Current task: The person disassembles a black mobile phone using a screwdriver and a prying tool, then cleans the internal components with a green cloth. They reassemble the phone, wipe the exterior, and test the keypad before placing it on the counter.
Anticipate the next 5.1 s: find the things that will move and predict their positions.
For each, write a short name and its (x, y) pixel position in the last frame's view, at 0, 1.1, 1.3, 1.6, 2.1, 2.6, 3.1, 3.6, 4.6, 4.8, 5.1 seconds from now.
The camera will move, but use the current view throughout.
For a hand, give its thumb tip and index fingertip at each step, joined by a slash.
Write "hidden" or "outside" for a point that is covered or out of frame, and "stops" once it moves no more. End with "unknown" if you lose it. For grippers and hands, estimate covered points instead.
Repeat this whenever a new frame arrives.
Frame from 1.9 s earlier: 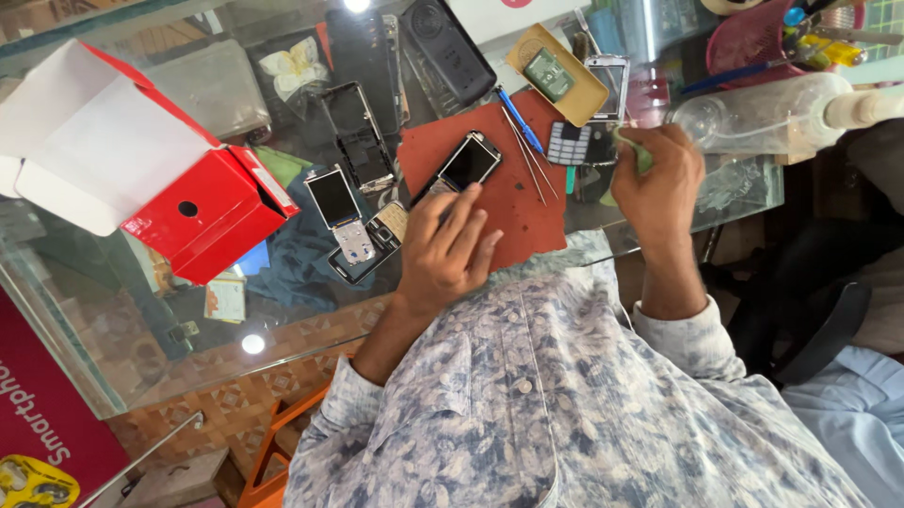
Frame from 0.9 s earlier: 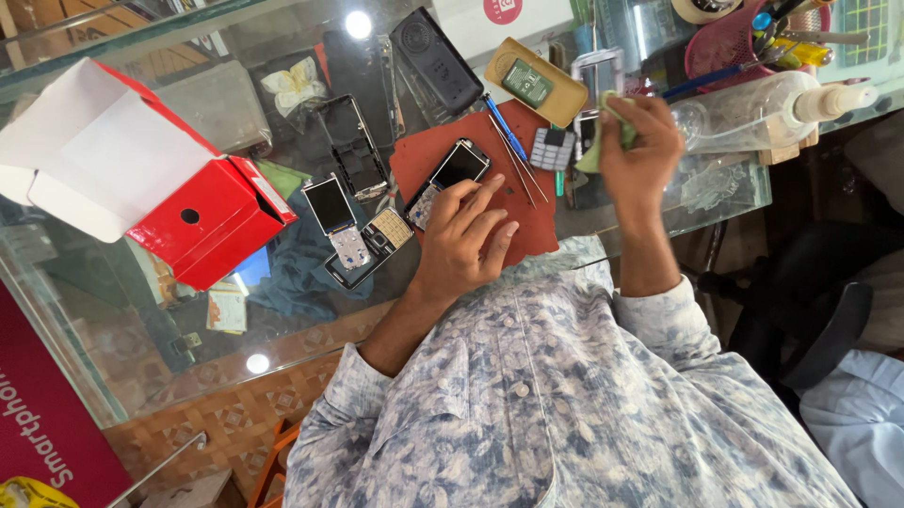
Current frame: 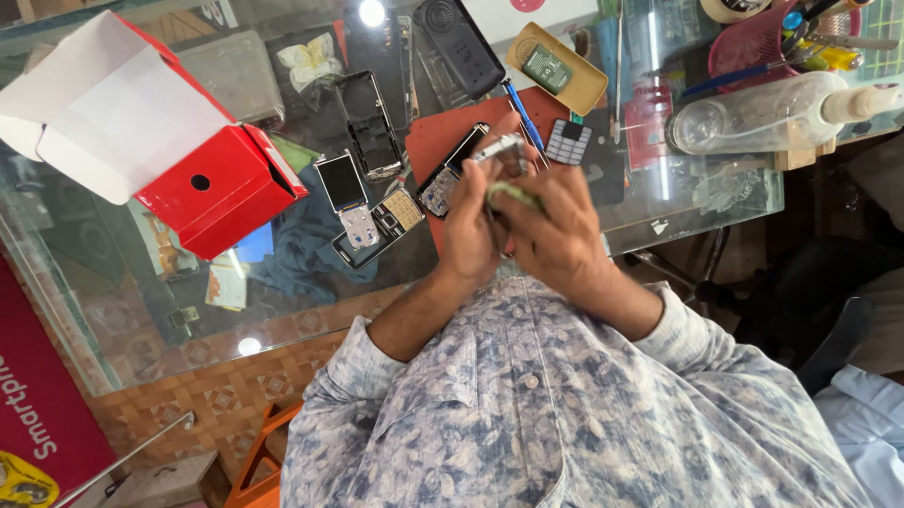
phone front cover with clear window: (510, 186) (507, 196) (504, 197) (506, 197) (482, 184) (493, 191) (492, 191) (495, 193) (495, 200) (494, 197) (488, 187)
green cloth: (511, 198) (523, 170) (528, 166) (525, 174) (495, 208) (493, 195) (507, 180) (490, 181) (510, 167) (508, 171) (487, 210)
left hand: (462, 160)/(514, 121) (458, 179)/(507, 135) (462, 181)/(504, 133) (461, 182)/(506, 134) (425, 165)/(478, 116) (443, 168)/(494, 124) (442, 169)/(486, 134) (440, 176)/(492, 140) (451, 173)/(497, 141) (445, 174)/(485, 138) (433, 173)/(474, 134)
right hand: (516, 212)/(500, 190) (516, 185)/(508, 165) (519, 183)/(511, 160) (519, 187)/(514, 160) (498, 223)/(480, 199) (506, 204)/(489, 185) (505, 193)/(498, 174) (497, 197)/(491, 179) (511, 181)/(501, 161) (511, 189)/(501, 163) (496, 230)/(481, 203)

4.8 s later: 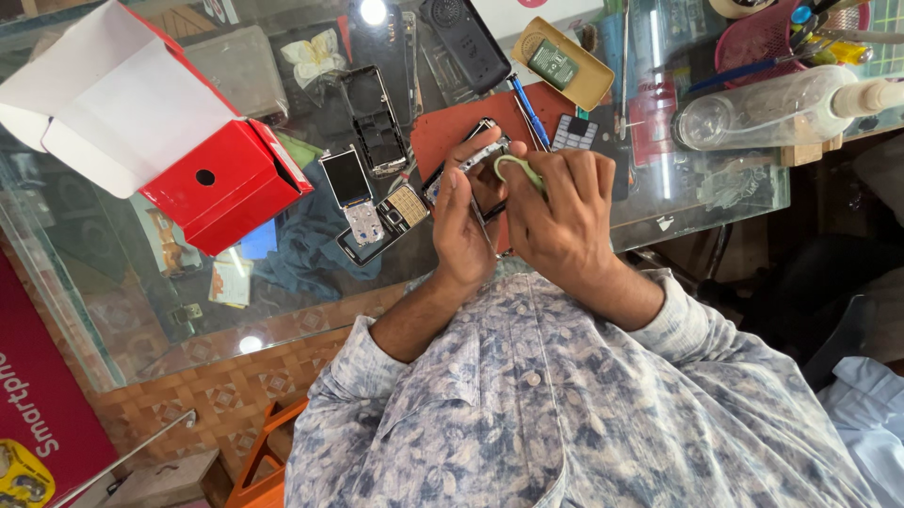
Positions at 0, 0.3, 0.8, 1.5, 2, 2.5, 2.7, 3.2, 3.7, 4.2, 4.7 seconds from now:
phone front cover with clear window: (499, 193) (493, 183) (477, 189) (409, 193) (421, 194) (478, 185) (479, 182) (473, 181) (503, 156) (532, 151) (494, 169)
rubber phone keypad: (573, 135) (573, 135) (573, 135) (573, 135) (582, 144) (482, 225) (479, 225) (472, 219) (501, 195) (528, 192) (492, 207)
green cloth: (517, 168) (494, 206) (490, 201) (635, 146) (641, 165) stops
left hand: (449, 170)/(490, 133) (437, 168)/(478, 129) (424, 171)/(464, 129) (361, 154)/(397, 120) (377, 160)/(416, 134) (427, 151)/(473, 118) (428, 150)/(472, 118) (415, 149)/(462, 113) (425, 155)/(428, 118) (482, 183)/(449, 130) (425, 156)/(472, 125)
right hand: (516, 185)/(506, 159) (500, 227)/(486, 200) (492, 222)/(477, 198) (624, 163)/(643, 126) (580, 157)/(593, 123) (497, 230)/(490, 203) (495, 249)/(483, 219) (488, 268)/(479, 224) (524, 192)/(517, 178) (552, 195)/(544, 169) (519, 215)/(514, 173)

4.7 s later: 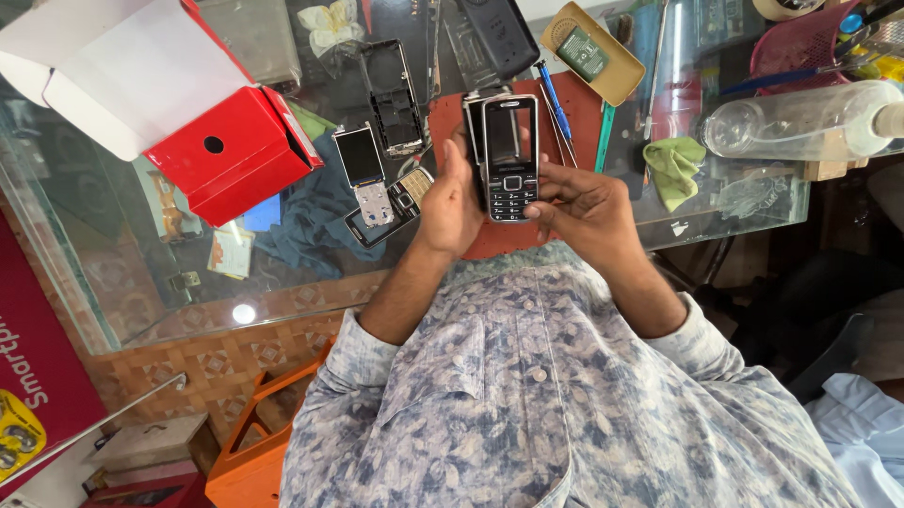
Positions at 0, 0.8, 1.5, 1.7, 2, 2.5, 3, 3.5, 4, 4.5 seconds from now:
black phone body with screen: (484, 152) (518, 182) (539, 201) (542, 205) (543, 199) (518, 171) (526, 181) (523, 197) (539, 225) (524, 232)
phone front cover with clear window: (511, 159) (518, 181) (539, 202) (541, 206) (542, 199) (517, 172) (525, 181) (522, 192) (538, 220) (523, 226)
rubber phone keypad: (511, 198) (513, 221) (522, 241) (528, 242) (526, 239) (508, 209) (508, 220) hidden hidden hidden
left hand: (444, 141)/(494, 112) (465, 158)/(529, 143) (501, 180)/(550, 192) (511, 181)/(554, 194) (501, 176)/(559, 183) (477, 157)/(531, 163) (484, 156)/(529, 181) (505, 202)/(528, 162) (514, 246)/(526, 211) (464, 255)/(494, 228)
right hand: (533, 208)/(532, 166) (507, 263)/(560, 121) (589, 160)/(567, 139) (583, 155)/(567, 155) (602, 137)/(564, 144) (560, 167)/(528, 139) (548, 197)/(546, 135) (535, 218)/(540, 181) (546, 245)/(566, 190) (563, 252)/(574, 199)

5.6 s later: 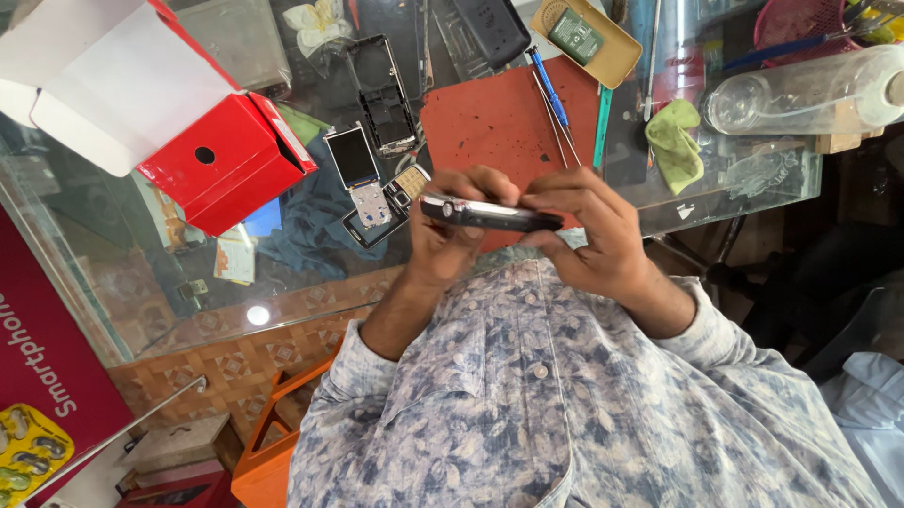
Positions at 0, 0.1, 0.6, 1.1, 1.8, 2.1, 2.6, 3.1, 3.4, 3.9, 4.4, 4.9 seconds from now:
black phone body with screen: (492, 214) (503, 210) (510, 227) (504, 224) (518, 189) (511, 193) (525, 220) (527, 165) (542, 160) (550, 161) (541, 171) (495, 171)
phone front cover with clear window: (492, 207) (503, 202) (510, 220) (504, 217) (514, 218) (518, 219) (525, 220) (527, 165) (542, 160) (550, 161) (541, 171) (495, 171)
rubber phone keypad: hidden hidden hidden hidden hidden hidden hidden (498, 207) (521, 207) (528, 211) (537, 219) (483, 200)
left hand: (478, 231)/(471, 190) (480, 240)/(463, 180) (506, 238)/(495, 219) (474, 237)/(478, 204) (452, 197)/(473, 155) (482, 208)/(484, 167) (523, 279)/(505, 174) (510, 218)/(490, 151) (522, 216)/(504, 149) (526, 218)/(510, 153) (526, 204)/(512, 156) (524, 201)/(479, 137)
right hand: (517, 238)/(534, 191) (525, 228)/(540, 192) (532, 232)/(541, 205) (551, 234)/(574, 202) (558, 194)/(555, 179) (548, 191)/(542, 173) (557, 208)/(567, 204) (582, 171)/(546, 130) (552, 201)/(545, 142) (557, 199)/(553, 143) (562, 174)/(548, 157) (662, 130)/(674, 119)

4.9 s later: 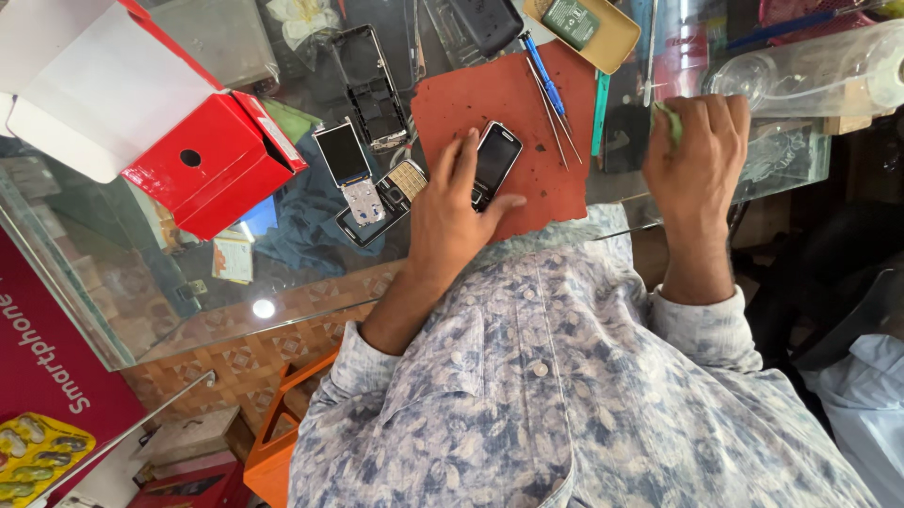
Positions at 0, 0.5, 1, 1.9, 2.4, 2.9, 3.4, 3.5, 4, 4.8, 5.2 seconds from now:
black phone body with screen: (489, 167) (471, 168) (471, 169) (477, 173) (486, 165) (521, 162) (504, 161) (494, 162) (471, 147) (472, 155) (473, 159)
phone front cover with clear window: (489, 167) (471, 168) (471, 169) (477, 173) (486, 165) (521, 162) (507, 161) (498, 160) (475, 144) (474, 152) (475, 157)
rubber phone keypad: (477, 196) (465, 199) (459, 198) (464, 202) (469, 201) (509, 204) (520, 198) (517, 196) hidden hidden (498, 191)
green cloth: (670, 124) (504, 143) (488, 143) (553, 125) (653, 63) (622, 85) stops
left hand: (519, 197)/(472, 132) (499, 203)/(448, 139) (492, 192)/(428, 139) (494, 192)/(437, 144) (507, 181)/(442, 133) (477, 177)/(476, 112) (495, 180)/(469, 93) (499, 183)/(461, 90) (499, 174)/(432, 92) (493, 174)/(438, 102) (474, 178)/(452, 102)
right hand: (660, 120)/(672, 109) (502, 169)/(490, 147) (499, 180)/(484, 144) (568, 107)/(552, 91) (604, 102)/(607, 80) (546, 147)/(526, 122) (526, 164)/(509, 120) (529, 187)/(502, 141) (528, 197)/(500, 156) (523, 192)/(504, 158) (501, 217)/(480, 164)

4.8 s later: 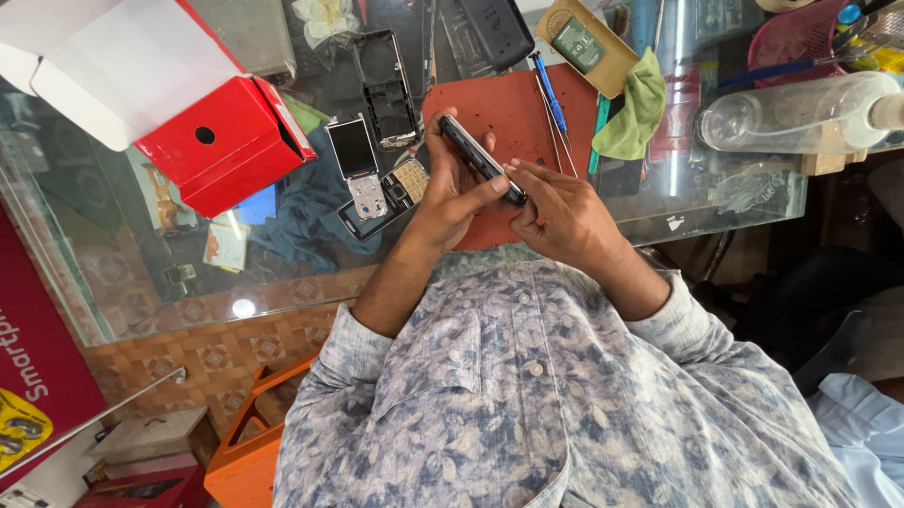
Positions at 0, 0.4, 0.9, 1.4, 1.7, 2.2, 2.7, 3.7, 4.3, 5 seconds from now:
black phone body with screen: (482, 161) (484, 164) (479, 162) (461, 154) (450, 152) (452, 156) (459, 158) (470, 160) (468, 168) (492, 183)
phone front cover with clear window: (484, 158) (485, 162) (480, 160) (463, 151) (451, 149) (454, 153) (460, 156) (478, 153) (520, 127) (664, 58)
rubber phone keypad: hidden (505, 197) (504, 187) (492, 173) (474, 163) (473, 166) (480, 166) (503, 180) (542, 149) (655, 87)
long metal prying tool: (660, 25) (660, 25) (660, 25) (635, 85) (621, 119) (619, 215) (582, 230) (543, 185) (611, 126) (678, 66)
left hand: (500, 181)/(452, 107) (483, 182)/(466, 108) (491, 185)/(450, 104) (488, 178)/(427, 100) (451, 158)/(416, 106) (444, 167)/(421, 108) (453, 166)/(431, 111) (471, 183)/(424, 79) (458, 194)/(447, 99) (500, 198)/(486, 131)
right hand: (529, 201)/(514, 165) (507, 222)/(493, 169) (590, 138)/(581, 126) (698, 9)/(704, 8) (597, 118)/(614, 101) (550, 193)/(567, 188) (536, 198)/(556, 201) (524, 208)/(535, 157) (569, 147)/(566, 134) (663, 104)/(695, 75)

